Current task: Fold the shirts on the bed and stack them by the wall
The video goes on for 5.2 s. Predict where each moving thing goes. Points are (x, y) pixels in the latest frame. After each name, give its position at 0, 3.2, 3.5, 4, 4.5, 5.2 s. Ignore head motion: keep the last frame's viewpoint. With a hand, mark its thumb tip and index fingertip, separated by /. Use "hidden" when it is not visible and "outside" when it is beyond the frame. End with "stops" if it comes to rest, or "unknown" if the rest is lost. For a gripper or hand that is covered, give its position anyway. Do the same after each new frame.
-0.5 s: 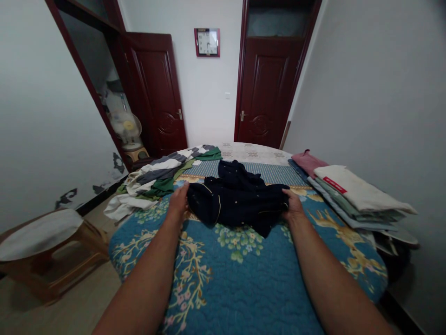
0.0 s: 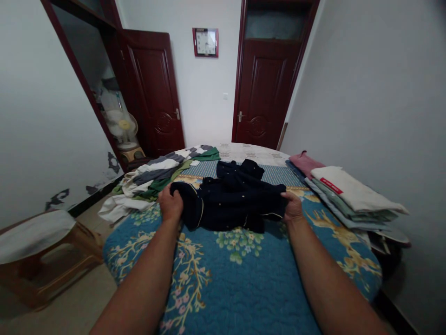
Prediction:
navy polka-dot shirt: (232, 198) (233, 186) (232, 187) (236, 184) (236, 193) (235, 193)
left hand: (177, 190)/(175, 183) (197, 187)/(192, 185) (214, 216)/(214, 206) (193, 201)/(193, 201) (191, 192)/(185, 189) (177, 184)/(176, 189)
right hand: (280, 195)/(273, 187) (266, 190)/(265, 185) (265, 209)/(264, 197) (288, 196)/(283, 192) unknown

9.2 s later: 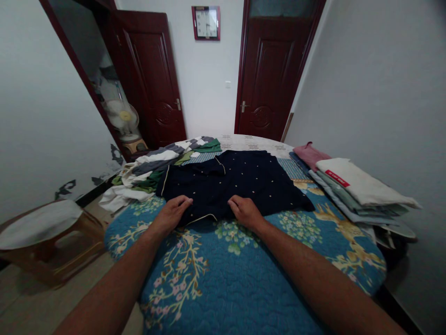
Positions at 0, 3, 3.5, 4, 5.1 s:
navy polka-dot shirt: (232, 187) (238, 191) (237, 194) (236, 193) (229, 198)
left hand: (194, 199)/(192, 207) (163, 176)/(160, 182) unknown
right hand: (230, 203)/(228, 206) (328, 227)/(327, 229) (330, 234)/(330, 236) unknown

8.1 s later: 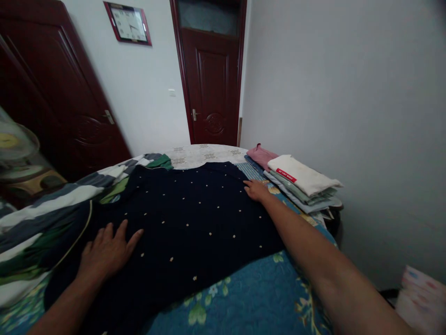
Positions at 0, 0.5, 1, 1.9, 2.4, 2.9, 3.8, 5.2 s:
navy polka-dot shirt: (188, 227) (185, 229) (185, 231) (183, 227) (194, 229) (195, 229) (188, 228) (176, 234)
left hand: (139, 233)/(124, 223) (138, 234)/(123, 224) (139, 235)/(124, 224) (142, 231)/(129, 220) (165, 253)/(168, 229) (134, 235)/(118, 228) (41, 289)/(37, 296) (78, 302)/(79, 281)
right hand: (245, 187)/(244, 182) (245, 178)/(247, 179) (250, 176)/(251, 175) (195, 217)/(199, 202) (243, 195)/(248, 188) (239, 199)/(241, 189) (233, 206)/(231, 198) (210, 241)/(209, 222)

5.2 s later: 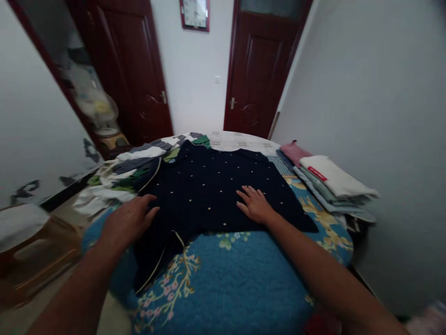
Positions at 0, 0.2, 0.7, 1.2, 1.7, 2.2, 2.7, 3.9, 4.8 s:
navy polka-dot shirt: (214, 192) (214, 189) (217, 190) (218, 196) (221, 194) (223, 194) (223, 194) (220, 181) (229, 173)
left hand: (159, 208)/(158, 199) (189, 199)/(190, 185) (182, 216)/(183, 201) (160, 252)/(167, 232) (167, 245)/(175, 244) (160, 251)/(180, 238) (158, 258)/(178, 243) (164, 188)/(164, 184) (178, 150)/(176, 152)
right hand: (237, 205)/(238, 192) (237, 204)/(238, 192) (273, 206)/(278, 196) unknown

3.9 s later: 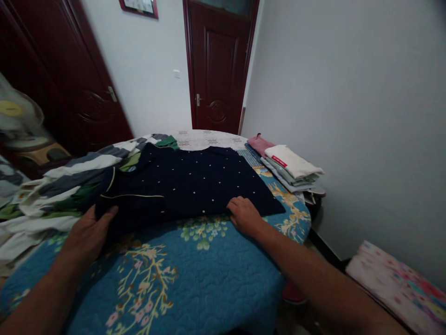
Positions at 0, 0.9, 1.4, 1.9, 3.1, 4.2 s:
navy polka-dot shirt: (190, 184) (200, 174) (200, 175) (207, 175) (205, 182) (207, 181)
left hand: (119, 204)/(120, 200) (134, 157)/(132, 160) (123, 196)/(118, 189) (111, 200)/(119, 195) (107, 212)/(97, 206) (145, 187)/(144, 180)

